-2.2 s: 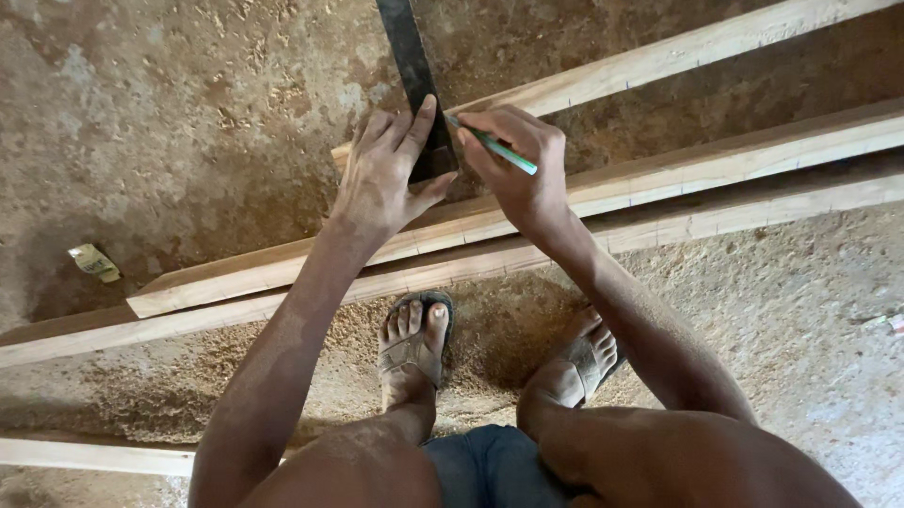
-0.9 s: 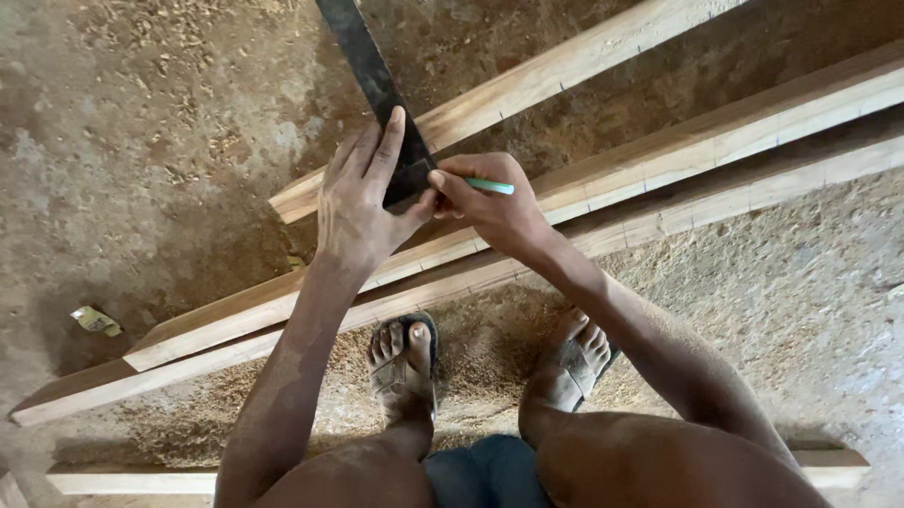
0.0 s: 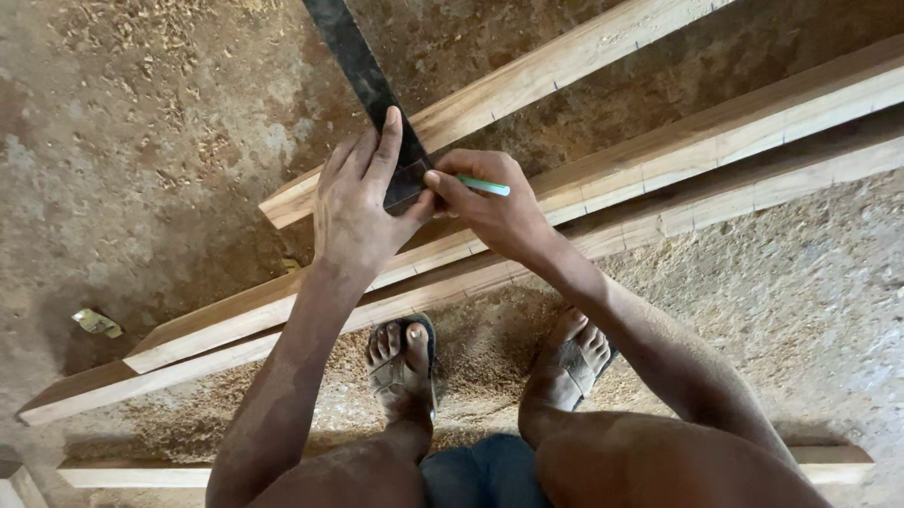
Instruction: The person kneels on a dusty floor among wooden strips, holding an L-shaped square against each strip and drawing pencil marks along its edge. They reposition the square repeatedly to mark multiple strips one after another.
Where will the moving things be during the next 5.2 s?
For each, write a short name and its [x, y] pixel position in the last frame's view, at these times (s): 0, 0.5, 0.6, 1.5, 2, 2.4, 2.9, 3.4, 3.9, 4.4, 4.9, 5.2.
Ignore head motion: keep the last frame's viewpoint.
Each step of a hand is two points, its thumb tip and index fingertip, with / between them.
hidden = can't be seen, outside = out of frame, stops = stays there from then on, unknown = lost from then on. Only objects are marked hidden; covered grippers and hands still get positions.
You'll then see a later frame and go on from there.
black metal try square: [370, 82] [375, 83] [375, 83] [375, 82] [378, 84] [378, 85] [399, 55] [426, 61] [429, 62] stops
green and white pencil: [475, 182] [480, 179] [480, 179] [508, 186] [470, 156] [502, 196] [498, 164] [521, 161] [526, 159] [526, 158] [539, 124] [533, 131]
left hand: [430, 196]/[392, 105] [432, 191]/[397, 103] [432, 194]/[396, 105] [435, 190]/[394, 103] [435, 189]/[395, 102] [435, 189]/[395, 100] [451, 183]/[425, 89] [471, 177]/[447, 77] [473, 179]/[451, 75] [476, 177]/[451, 73] stops
right hand: [431, 177]/[430, 192] [432, 174]/[432, 195] [433, 175]/[431, 196] [475, 167]/[470, 143] [442, 146]/[440, 129] [468, 188]/[463, 171] [456, 166]/[458, 186] [472, 153]/[467, 178] [479, 154]/[471, 177] [483, 154]/[476, 172] [515, 109]/[514, 92] [508, 115]/[506, 96]

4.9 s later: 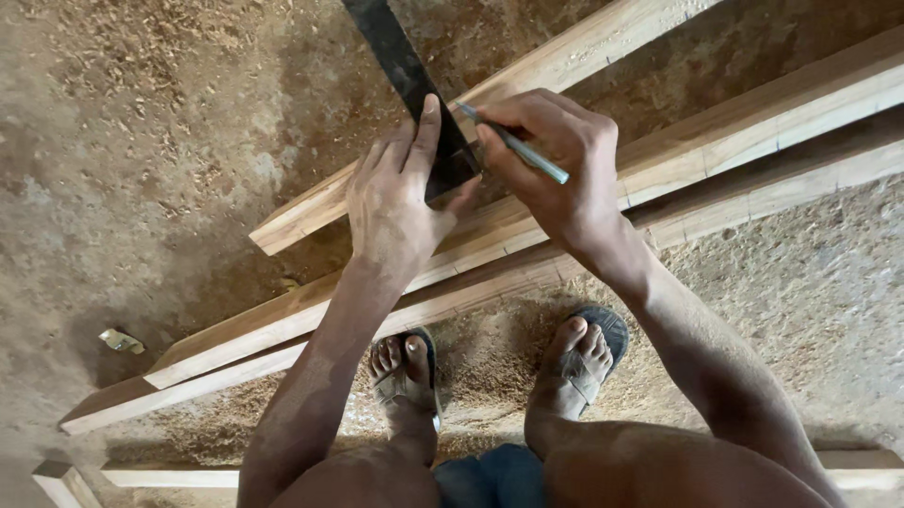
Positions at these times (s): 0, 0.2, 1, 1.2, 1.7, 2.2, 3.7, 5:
black metal try square: [410, 79] [413, 82] [406, 39] [425, 25] [440, 18] [429, 28] [438, 16] outside
green and white pencil: [514, 144] [508, 151] [530, 173] [535, 142] [549, 140] [530, 149] [578, 153] [666, 125]
left hand: [467, 189]/[429, 95] [467, 188]/[430, 95] [483, 173]/[437, 77] [490, 169]/[456, 72] [506, 155]/[475, 58] [493, 159]/[468, 67] [504, 153]/[474, 53] [565, 127]/[551, 10]
right hand: [488, 131]/[487, 113] [481, 137]/[477, 118] [493, 166]/[489, 148] [481, 140]/[479, 150] [503, 131]/[499, 152] [493, 141]/[495, 161] [542, 140]/[540, 116] [637, 103]/[639, 83]

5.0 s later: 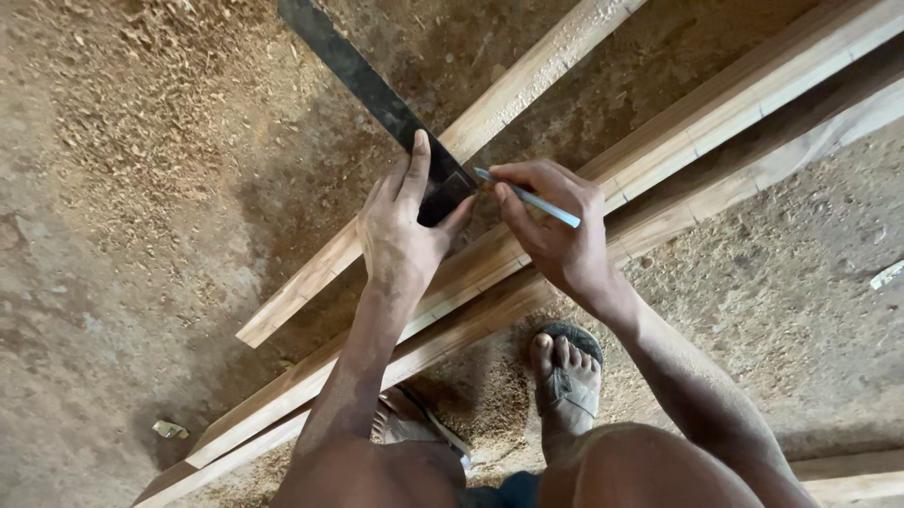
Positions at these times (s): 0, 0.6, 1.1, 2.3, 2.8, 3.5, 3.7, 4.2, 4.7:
black metal try square: [381, 102] [380, 103] [379, 105] [382, 104] [411, 74] [420, 60] stops
green and white pencil: [528, 198] [527, 196] [527, 195] [528, 215] [576, 157] [574, 157] [563, 137] [544, 129] [568, 180]
left hand: [471, 201]/[419, 127] [468, 202]/[417, 130] [467, 204]/[417, 129] [469, 202]/[417, 129] [492, 180]/[445, 100] [502, 174]/[459, 89] stops
right hand: [499, 186]/[497, 169] [497, 185]/[496, 168] [497, 183]/[496, 169] [495, 202]/[490, 189] [546, 139]/[544, 123] [545, 138]/[544, 125] [528, 122]/[525, 104] [513, 122]/[510, 102] [536, 170]/[534, 154]

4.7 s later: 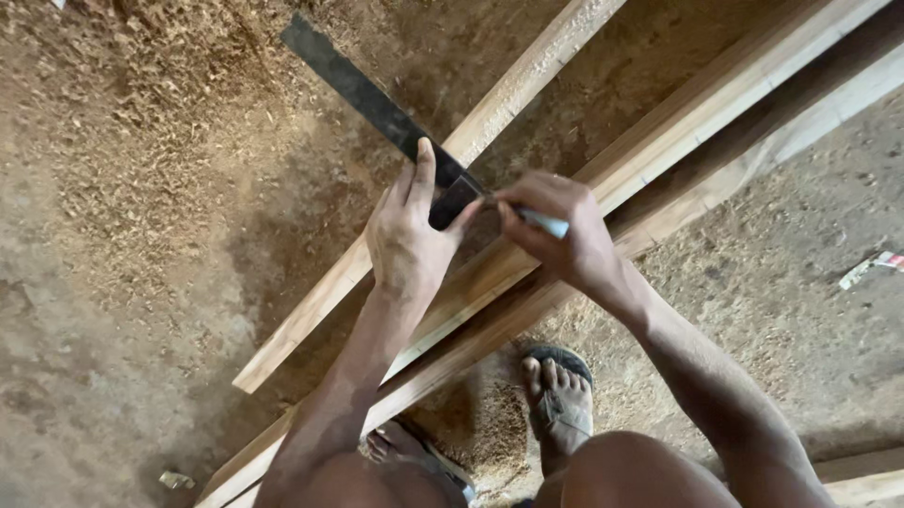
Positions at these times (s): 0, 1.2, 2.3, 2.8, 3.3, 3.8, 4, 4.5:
black metal try square: [386, 116] [422, 67] [432, 67] [430, 63] [432, 63] [431, 61] [429, 62] [432, 68]
green and white pencil: [528, 214] [577, 148] [577, 150] [577, 149] [559, 125] [545, 123] [562, 138] [618, 146]
left hand: [475, 207]/[420, 135] [506, 164]/[457, 86] [513, 160]/[462, 80] [517, 156]/[464, 78] [514, 152]/[464, 75] [492, 146]/[464, 77] [507, 155]/[462, 79] [513, 164]/[464, 85]
right hand: [498, 207]/[494, 193] [555, 125]/[554, 113] [553, 129]/[552, 118] [555, 128]/[553, 117] [531, 108]/[528, 95] [516, 107]/[516, 97] [531, 121]/[527, 122] [601, 127]/[594, 118]

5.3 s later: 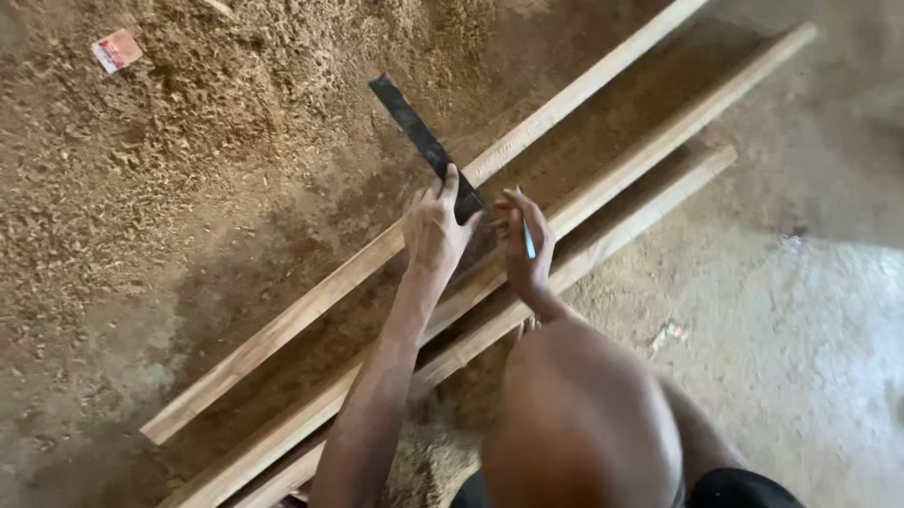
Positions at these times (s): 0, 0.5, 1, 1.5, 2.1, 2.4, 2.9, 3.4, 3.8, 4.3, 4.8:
black metal try square: [428, 147] [423, 154] [419, 156] [419, 153] [420, 152] [421, 151] [446, 135] [456, 130] stops
green and white pencil: [524, 226] [521, 245] [523, 239] [514, 206] [505, 200] [528, 231] [543, 219] [555, 198] [543, 175] [541, 174] [550, 197]
left hand: [478, 215]/[449, 162] [469, 227]/[449, 168] [464, 236]/[448, 171] [469, 231]/[445, 171] [471, 232]/[449, 172] [472, 230]/[449, 169] [493, 214]/[471, 153] [503, 207]/[479, 145] stops
right hand: [513, 206]/[506, 189] [506, 230]/[495, 213] [510, 225]/[499, 207] [493, 192]/[489, 184] [488, 189]/[483, 178] [508, 219]/[504, 209] [531, 203]/[526, 194] [542, 180]/[535, 175] [526, 161]/[522, 152] [521, 159]/[519, 149] [527, 182]/[521, 174]

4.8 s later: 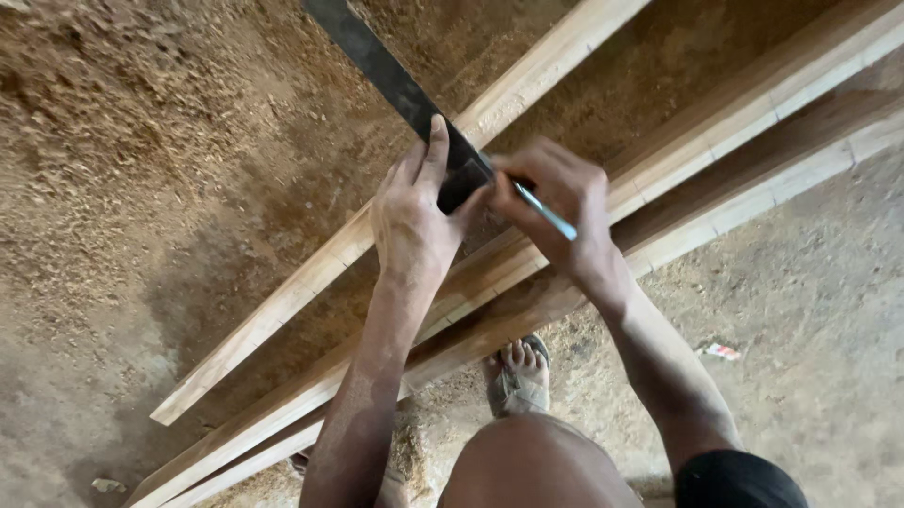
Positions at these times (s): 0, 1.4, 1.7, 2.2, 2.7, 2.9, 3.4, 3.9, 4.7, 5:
black metal try square: [403, 92] [414, 70] [433, 54] [438, 47] [444, 40] [442, 43] [433, 38] stops
green and white pencil: [534, 202] [587, 174] [585, 168] [584, 168] [584, 170] [578, 169] [562, 163] [561, 166] [569, 127] [558, 124]
left hand: [484, 194]/[434, 114] [495, 182]/[453, 100] [512, 166]/[471, 80] [516, 161]/[476, 73] [525, 154]/[481, 68] [522, 157]/[479, 68] [513, 162]/[477, 73] [512, 165]/[476, 73] [519, 155]/[479, 70] [516, 156]/[480, 70]
right hand: [500, 178]/[492, 165] [567, 149]/[570, 132] [565, 145]/[565, 125] [563, 145]/[563, 124] [562, 147]/[562, 128] [557, 145]/[555, 121] [534, 149]/[536, 116] [531, 151]/[535, 114] [540, 109]/[540, 91] [530, 115]/[527, 89]

